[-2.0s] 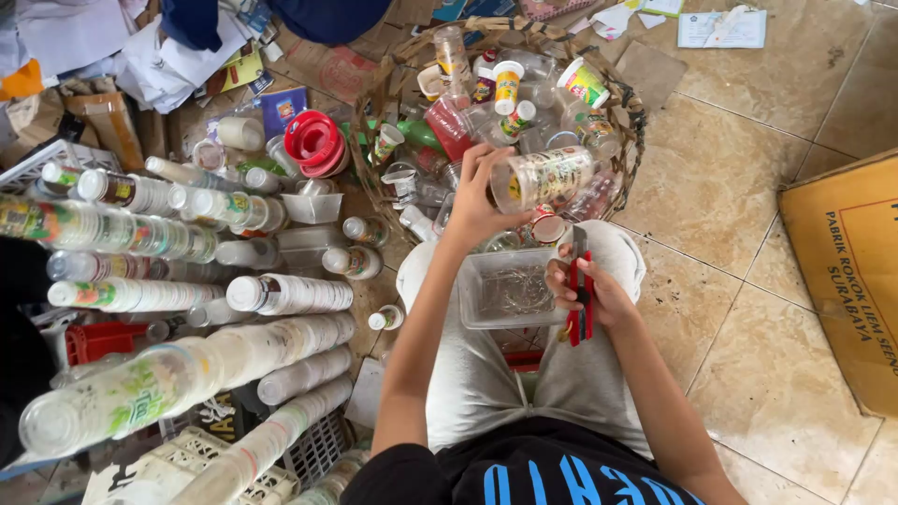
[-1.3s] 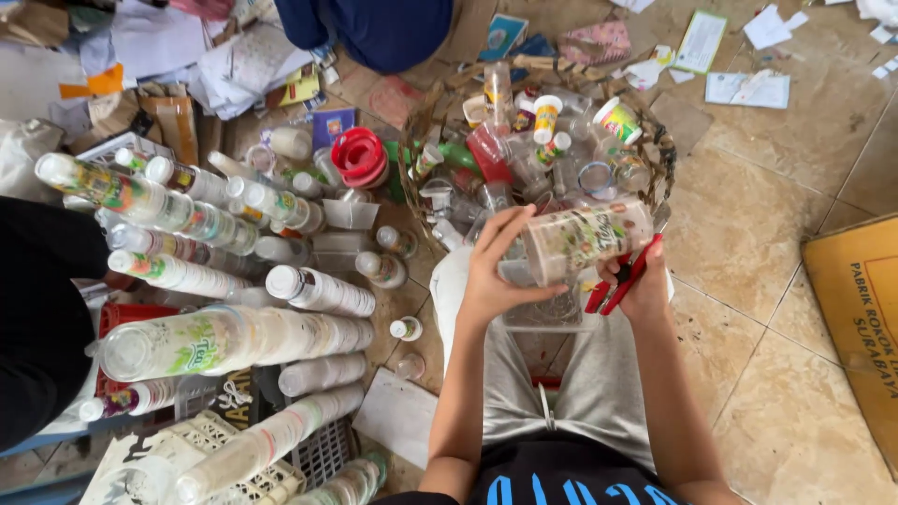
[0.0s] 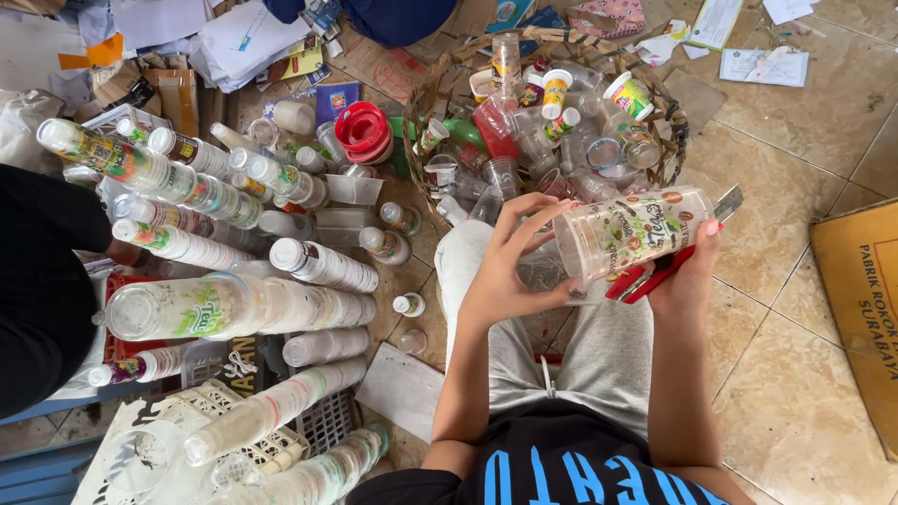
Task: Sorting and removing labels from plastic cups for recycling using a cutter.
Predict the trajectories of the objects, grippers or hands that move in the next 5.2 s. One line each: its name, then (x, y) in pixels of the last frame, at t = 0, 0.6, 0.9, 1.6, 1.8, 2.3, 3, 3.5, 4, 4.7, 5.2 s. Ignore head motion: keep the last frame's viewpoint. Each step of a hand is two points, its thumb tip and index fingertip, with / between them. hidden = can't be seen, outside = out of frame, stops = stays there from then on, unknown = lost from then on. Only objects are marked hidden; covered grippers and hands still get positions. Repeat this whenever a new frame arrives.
clear plastic cup with yellow and brown print: (631, 233) (618, 230) (543, 221) (555, 243) (552, 249) (558, 253) (526, 230) (536, 200) (550, 207) (547, 202) (534, 206)
red utility cutter: (671, 261) (656, 264) (599, 275) (641, 274) (626, 261) (640, 261) (617, 276) (664, 281) (668, 283) (667, 284) (653, 272)
left hand: (582, 280)/(571, 202) (582, 293)/(545, 185) (572, 260)/(486, 194) (579, 277)/(555, 209) (582, 280)/(569, 205) (572, 278)/(585, 204) (610, 293)/(513, 180) (605, 237)/(580, 185) (610, 244)/(585, 202) (600, 242)/(577, 201) (604, 237)/(553, 187)
right hand: (721, 216)/(674, 203) (707, 214)/(660, 210) (634, 216)/(595, 227) (561, 303)/(628, 281) (560, 300)/(618, 268) (583, 298)/(635, 263) (594, 268)/(619, 254) (634, 259)/(667, 282) (621, 274)/(673, 287) (616, 271)/(667, 286) (608, 256)/(659, 272)

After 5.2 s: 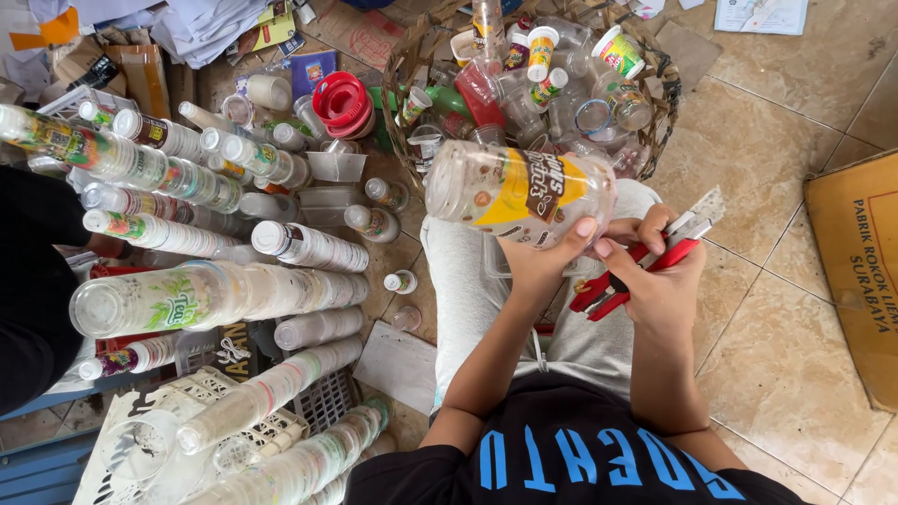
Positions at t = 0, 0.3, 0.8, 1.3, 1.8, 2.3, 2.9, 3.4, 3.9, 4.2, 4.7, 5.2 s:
clear plastic cup with yellow and brown print: (522, 192) (517, 206) (526, 209) (538, 198) (530, 189) (529, 188) (539, 184) (536, 183) (536, 184) (532, 185) (519, 176) (525, 173)
red utility cutter: (650, 258) (643, 257) (634, 251) (630, 244) (627, 244) (620, 234) (631, 233) (626, 231) (616, 231) (609, 228) stops
left hand: (597, 223)/(542, 171) (605, 225)/(536, 167) (609, 235)/(550, 175) (613, 240)/(555, 178) (595, 232)/(547, 184) (578, 225)/(551, 188) (557, 206)/(573, 197) (547, 187)/(582, 190) (554, 186)/(574, 204) (547, 190)/(566, 202) (570, 184)/(542, 167) (537, 225)/(524, 204)
right hand: (602, 242)/(656, 257) (593, 243)/(648, 253) (594, 251)/(643, 244) (595, 251)/(643, 235) (590, 230)/(637, 236) (572, 213)/(621, 228) (573, 208)/(620, 234) (574, 201)/(616, 237) (572, 197)/(611, 237) (569, 190)/(599, 232) (564, 198)/(618, 206) (566, 207)/(618, 213)

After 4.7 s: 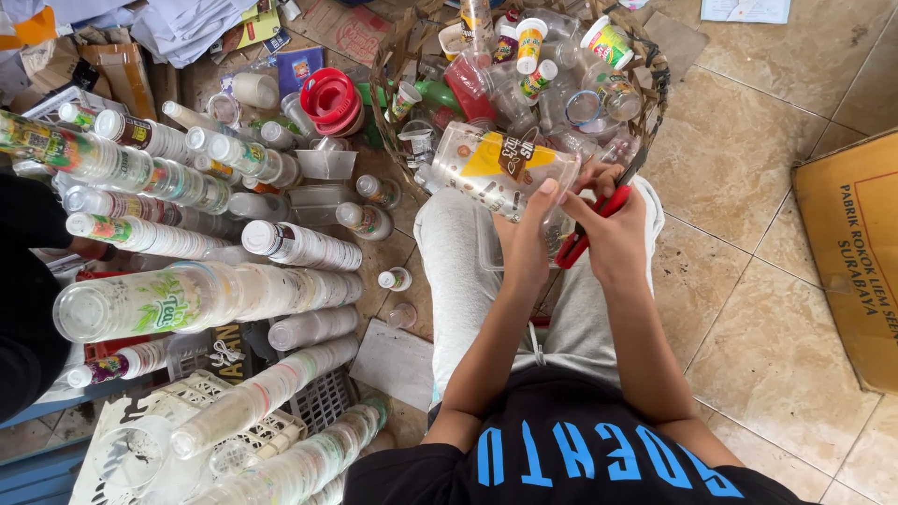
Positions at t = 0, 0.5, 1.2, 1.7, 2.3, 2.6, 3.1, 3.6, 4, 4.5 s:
clear plastic cup with yellow and brown print: (505, 173) (512, 169) (493, 189) (500, 192) (509, 193) (515, 184) (505, 205) (513, 202) (503, 197) (501, 200)
red utility cutter: (595, 222) (597, 221) (568, 224) (579, 215) (588, 210) (600, 201) (550, 255) (555, 243) (576, 231) (574, 234)
left hand: (556, 180)/(529, 163) (526, 221)/(513, 200) (468, 165)/(471, 165) (461, 167)/(488, 168) (472, 158)/(510, 170) (493, 167)/(521, 172) (479, 178)/(515, 173) (484, 175)/(520, 172) (478, 174)/(512, 167) (475, 178)/(512, 170)
right hand: (551, 194)/(605, 200) (554, 203)/(605, 207) (529, 204)/(575, 212) (530, 199)/(579, 204) (553, 191)/(581, 219) (573, 176)/(598, 204) (524, 232)/(542, 248) (515, 229)/(547, 238) (531, 213)/(564, 236) (538, 227)/(577, 230)

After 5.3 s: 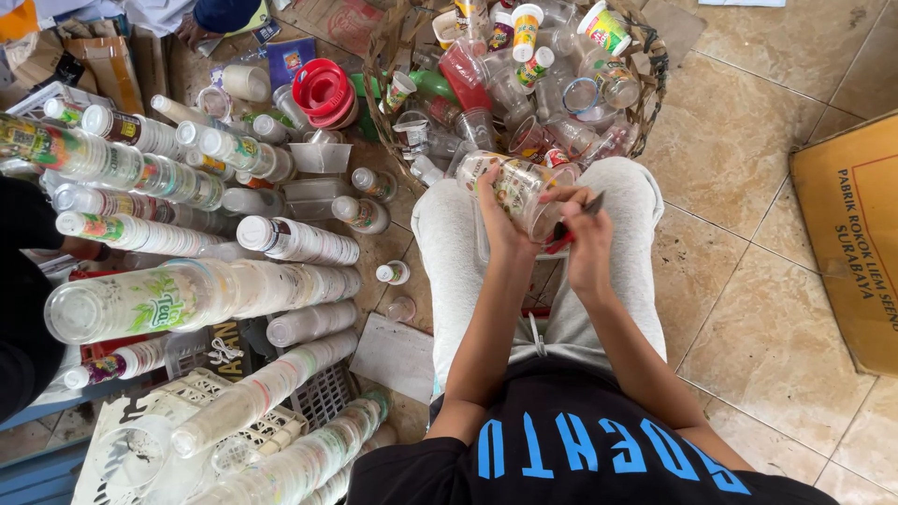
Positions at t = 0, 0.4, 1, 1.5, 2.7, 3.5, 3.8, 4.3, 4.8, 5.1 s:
clear plastic cup with yellow and brown print: (511, 192) (510, 190) (511, 184) (507, 183) (405, 144) (452, 182) (484, 188) (515, 154) (506, 153) (465, 43)
red utility cutter: (575, 222) (585, 221) (581, 226) (586, 227) (591, 162) (563, 200) (584, 227) (597, 235) (602, 243) (585, 222)
clear plastic cup with green Tea logo: hidden hidden hidden hidden (539, 159) (521, 188) hidden hidden hidden hidden
left hand: (488, 160)/(519, 167) (491, 161)/(529, 166) (492, 159)/(519, 160) (495, 163)/(513, 164) (365, 119)/(400, 115) (477, 187)/(401, 143) (524, 218)/(459, 144) (522, 217)/(522, 185) (525, 200)/(514, 191) (496, 131)/(488, 120)
right hand: (565, 200)/(569, 216) (542, 207)/(578, 227) (528, 230)/(577, 230) (536, 216)/(579, 229) (550, 175)/(569, 135) (543, 154)/(550, 171) (548, 212)/(593, 214) (571, 203)/(614, 217) (645, 187)/(613, 211) (581, 152)/(566, 189)

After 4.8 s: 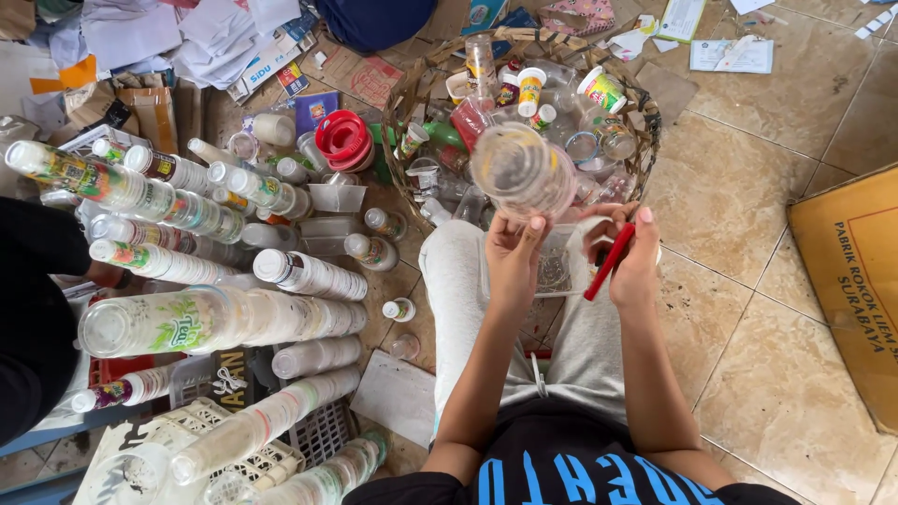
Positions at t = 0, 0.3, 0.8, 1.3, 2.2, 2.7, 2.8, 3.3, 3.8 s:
clear plastic cup with yellow and brown print: (523, 174) (492, 75) (498, 85) (519, 184) (547, 250) (552, 246) (545, 234) (545, 258) (538, 251)
red utility cutter: (612, 258) (596, 239) (592, 200) (617, 262) (626, 324) (607, 320) (600, 314) (613, 307) (617, 305)
left hand: (540, 216)/(530, 209) (516, 151)/(509, 142) (543, 167)/(528, 141) (580, 249)/(549, 214) (551, 324)/(537, 272) (522, 293)/(511, 241) (515, 287)/(513, 240) (580, 302)/(555, 259) (577, 306)/(567, 275)
right hand: (652, 206)/(623, 229) (592, 174)/(578, 208) (582, 194)/(579, 193) (596, 271)/(598, 255) (612, 344)/(603, 320) (591, 336)/(597, 312) (576, 333)/(586, 304) (594, 321)/(604, 296) (595, 314)/(604, 296)

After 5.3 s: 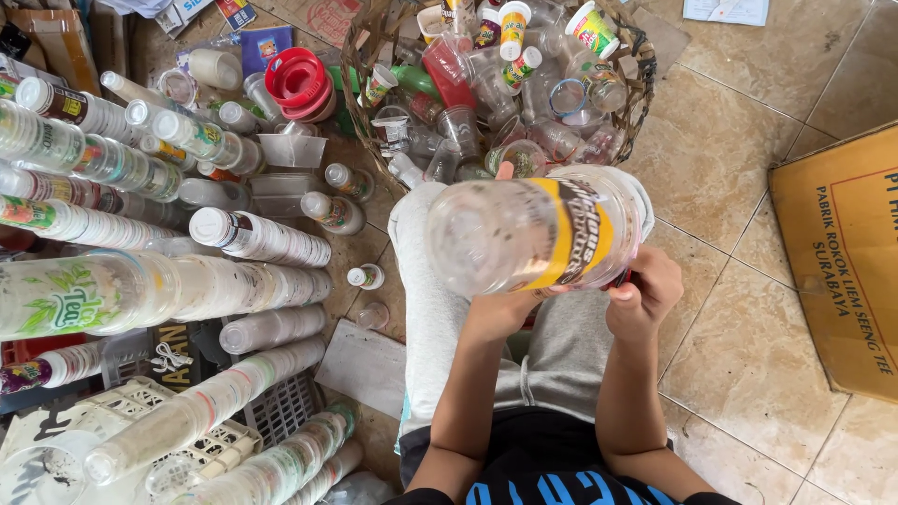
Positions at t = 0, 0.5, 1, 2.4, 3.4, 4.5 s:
clear plastic cup with yellow and brown print: (537, 233) (551, 212) (550, 215) (530, 210) (515, 173) (534, 170)
red utility cutter: (620, 279) hidden hidden (610, 261) (583, 244) (589, 244)
left hand: (556, 288)/(555, 257) (563, 278)/(547, 216) (565, 276)/(556, 222) (533, 261)/(481, 189) (549, 233)/(536, 215) (566, 245)/(557, 232)
right hand: (619, 291)/(609, 269) (638, 266)/(617, 255) (640, 272)/(621, 260) (585, 255)/(587, 256) (583, 253)/(565, 252) (586, 250)/(578, 257)

